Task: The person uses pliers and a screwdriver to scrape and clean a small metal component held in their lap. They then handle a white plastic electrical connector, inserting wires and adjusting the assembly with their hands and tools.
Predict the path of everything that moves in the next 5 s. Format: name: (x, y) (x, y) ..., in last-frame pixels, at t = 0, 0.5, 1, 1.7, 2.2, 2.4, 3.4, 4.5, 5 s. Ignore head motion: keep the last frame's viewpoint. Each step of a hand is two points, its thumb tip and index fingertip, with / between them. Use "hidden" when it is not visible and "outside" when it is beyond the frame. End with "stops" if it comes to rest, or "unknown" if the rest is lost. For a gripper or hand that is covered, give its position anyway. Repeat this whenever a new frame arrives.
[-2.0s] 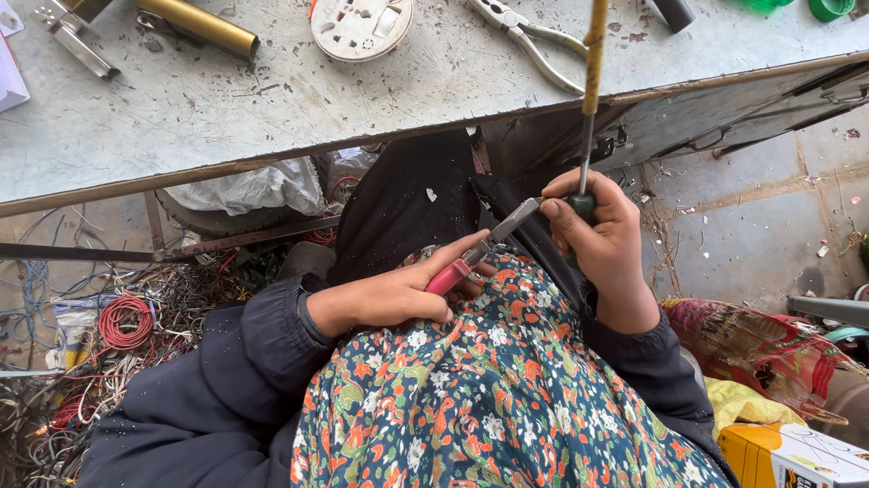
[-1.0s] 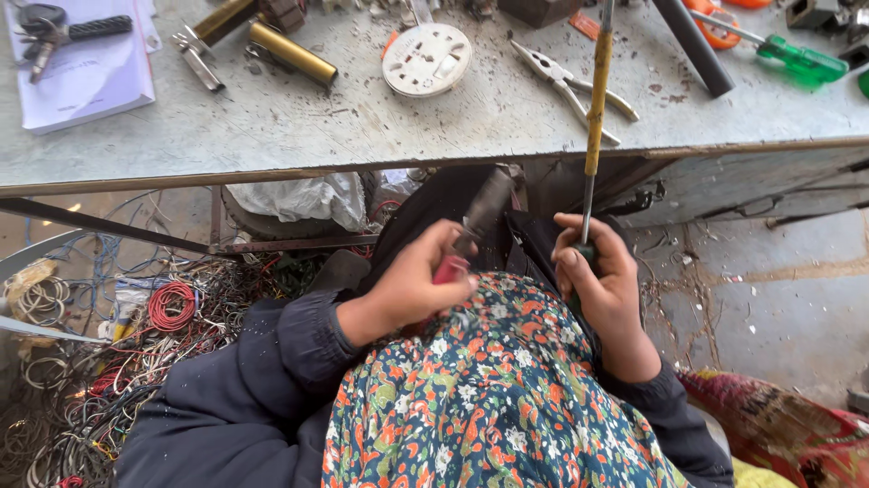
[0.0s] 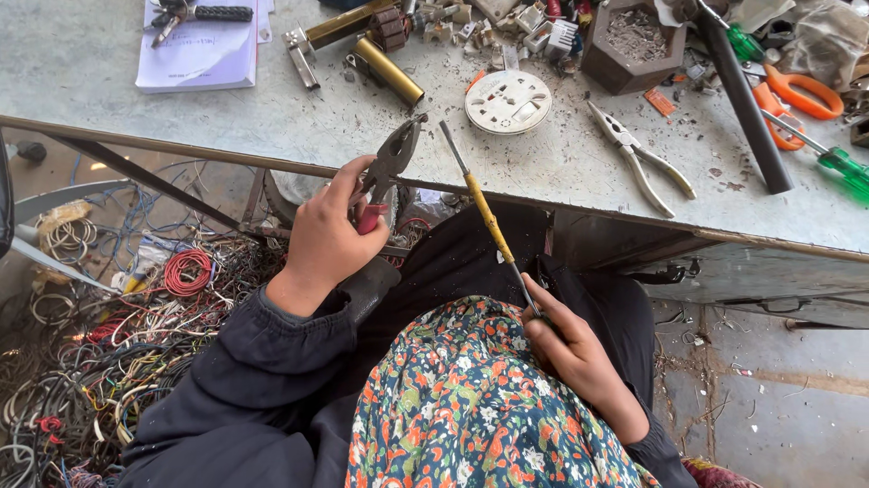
pink-handled combination pliers: (371, 201) (345, 214) (354, 221) (356, 224) (358, 226) (358, 226) (441, 283) (511, 293) (595, 131)
long screwdriver with yellow-sleeved shaft and green handle: (502, 247) (484, 254) (477, 255) (483, 257) (506, 247) (508, 246) (617, 212) (860, 237) outside
small metal component: (421, 118) (385, 132) (391, 141) (401, 148) (407, 151) (406, 150) (513, 230) hidden hidden
left hand: (377, 215)/(369, 159) (359, 235)/(331, 188) (364, 237)/(340, 200) (360, 238)/(337, 202) (360, 237)/(340, 210) (360, 238)/(339, 211) (434, 319)/(442, 266) (521, 323)/(524, 263) (603, 140)/(584, 87)
right hand: (534, 328)/(525, 283) (522, 329)/(506, 300) (516, 329)/(504, 289) (530, 329)/(511, 294) (552, 316)/(537, 271) (553, 311)/(539, 262) (572, 305)/(578, 279) (724, 294)/(719, 287) (777, 312)/(777, 305)

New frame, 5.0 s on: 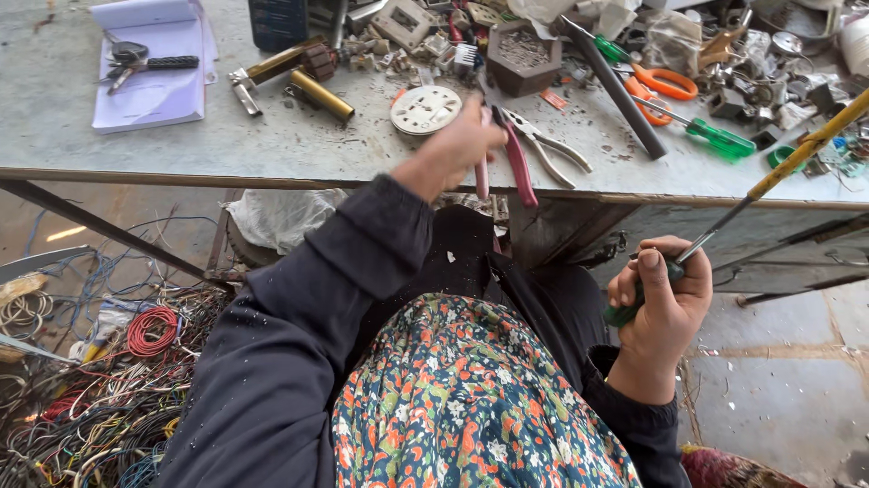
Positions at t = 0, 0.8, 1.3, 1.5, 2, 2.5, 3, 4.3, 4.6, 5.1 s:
pink-handled combination pliers: (498, 131) (495, 149) stops
long screwdriver with yellow-sleeved shaft and green handle: (760, 188) (788, 223) (786, 213) (758, 197) (685, 196) (667, 215) (656, 227) (601, 219) (530, 222) (462, 261)
silver needle-nose pliers: (538, 141) (538, 141) (557, 156) (560, 167) (584, 276) (540, 308) (531, 300) (510, 293) (466, 234) (377, 181)
small metal component: hidden hidden hidden hidden hidden hidden (561, 264) (552, 254) (512, 193) (416, 123)
left hand: (507, 138)/(488, 99) (569, 190)/(599, 168) (576, 169)/(594, 158) (576, 173)/(596, 167) (550, 328)/(571, 330) (532, 318)/(550, 325) (526, 316)/(541, 318) (525, 310)/(521, 315) (480, 254)/(459, 254) (400, 191)/(384, 186)
right hand: (653, 252)/(654, 247) (671, 266)/(671, 264) (670, 259)/(668, 256) (658, 245)/(654, 241) (625, 247)/(610, 241) (596, 277)/(586, 273) (575, 275)/(575, 269) (561, 270)/(558, 264) (537, 290)/(517, 263) (490, 319)/(464, 296)

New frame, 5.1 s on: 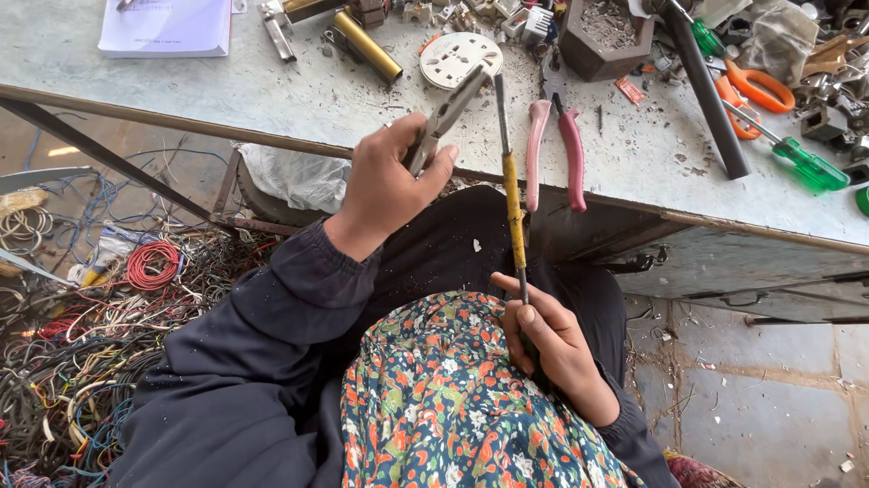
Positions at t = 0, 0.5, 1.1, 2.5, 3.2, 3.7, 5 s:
long screwdriver with yellow-sleeved shaft and green handle: (517, 244) (510, 243) (511, 240) (692, 133) (706, 141) stops
silver needle-nose pliers: (429, 136) (423, 126) (418, 121) (496, 281) (503, 294) (510, 294) (505, 282)
small metal component: (486, 73) (480, 70) (479, 83) (549, 245) (547, 258) (553, 265) (537, 257)
left hand: (452, 151)/(435, 143) (440, 136)/(417, 125) (415, 134)/(402, 123) (502, 301)/(507, 308) (501, 318)/(518, 303) (505, 311)/(511, 298) (505, 301)/(502, 294)
right hand: (525, 308)/(497, 278) (519, 307)/(498, 274) (520, 300)/(514, 259) (688, 200)/(699, 170) (549, 269)/(554, 256) (554, 277)/(565, 267) (553, 286)/(570, 269)

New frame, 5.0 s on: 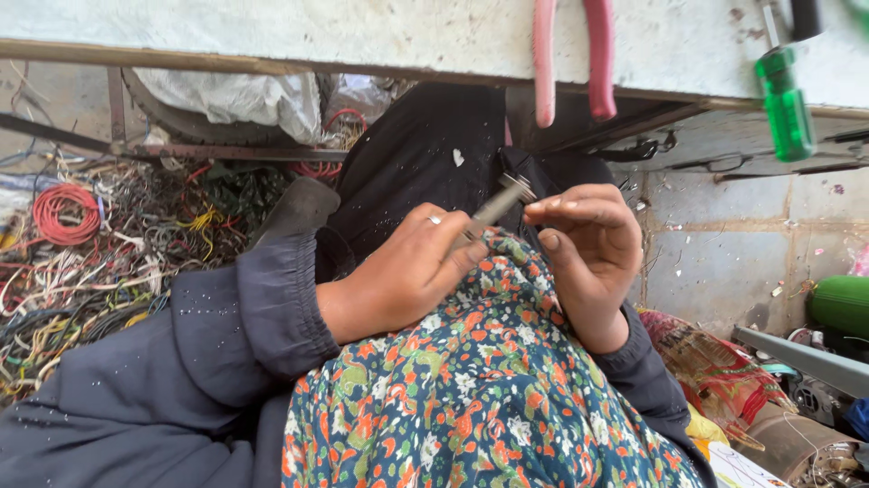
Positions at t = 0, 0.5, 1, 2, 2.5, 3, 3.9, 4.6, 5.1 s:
silver needle-nose pliers: (478, 225) (468, 232) (460, 222) (449, 192) (460, 238) (454, 233) (444, 216) (472, 257) (477, 274)
small green screwdriver: hidden hidden hidden outside (545, 269) (534, 258) (536, 221) (534, 226) (526, 228)
small metal component: (520, 188) (506, 180) (503, 174) (486, 140) (506, 186) (490, 175) (481, 155) (533, 232) (524, 233)
left hand: (479, 253)/(476, 239) (491, 264)/(476, 265) (487, 272)/(452, 268) (478, 243)/(446, 241) (489, 282)/(473, 267) (487, 283)/(465, 261) (482, 261)/(473, 228) (487, 277)/(469, 263) (466, 348)/(474, 333)
right hand: (542, 231)/(565, 211) (595, 455)/(595, 436) (754, 180)/(768, 166) outside (612, 210)/(592, 212) (673, 173)/(639, 173) (512, 233)/(503, 207) (508, 239)/(508, 216) (508, 251)/(501, 236)

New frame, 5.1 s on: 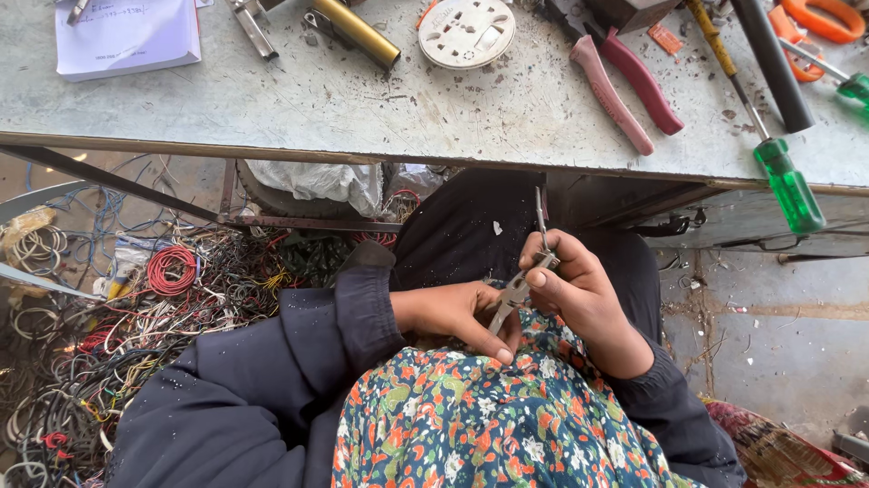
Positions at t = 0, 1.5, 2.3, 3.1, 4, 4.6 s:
silver needle-nose pliers: (511, 298) (476, 282) (476, 313) (495, 344) (491, 323) (491, 274)
small green screwdriver: (547, 253) (549, 313) (570, 329) (528, 319) (526, 190) (581, 201)
small metal component: (547, 260) (492, 249) (502, 299) hidden hidden hidden
left hand: (503, 360)/(510, 351) (506, 308)/(479, 339) (512, 325)/(480, 334) (491, 356)/(498, 352) (498, 339)/(483, 339) (492, 298)/(498, 274)
right hand: (534, 272)/(529, 263) (563, 313)/(516, 303) (583, 349)/(543, 313) (545, 353)/(522, 312) (511, 198)/(510, 193) (563, 204)/(574, 193)

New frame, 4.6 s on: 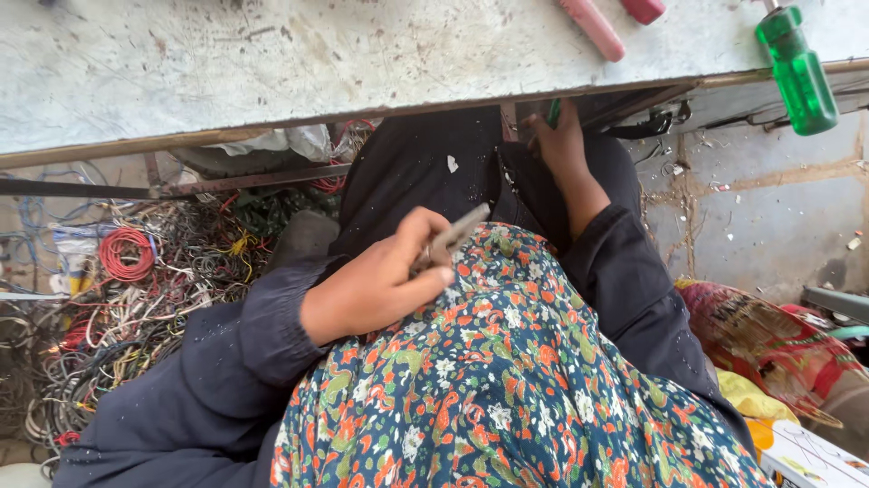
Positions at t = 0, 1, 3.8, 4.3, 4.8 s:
silver needle-nose pliers: (441, 245) outside hidden outside outside
small green screwdriver: (554, 111) outside outside stops
left hand: (445, 276)/(450, 242) outside (358, 100)/(387, 75) (384, 97)/(395, 66) (401, 69)/(415, 39)
right hand: (534, 117)/(546, 101) (696, 62)/outside unknown

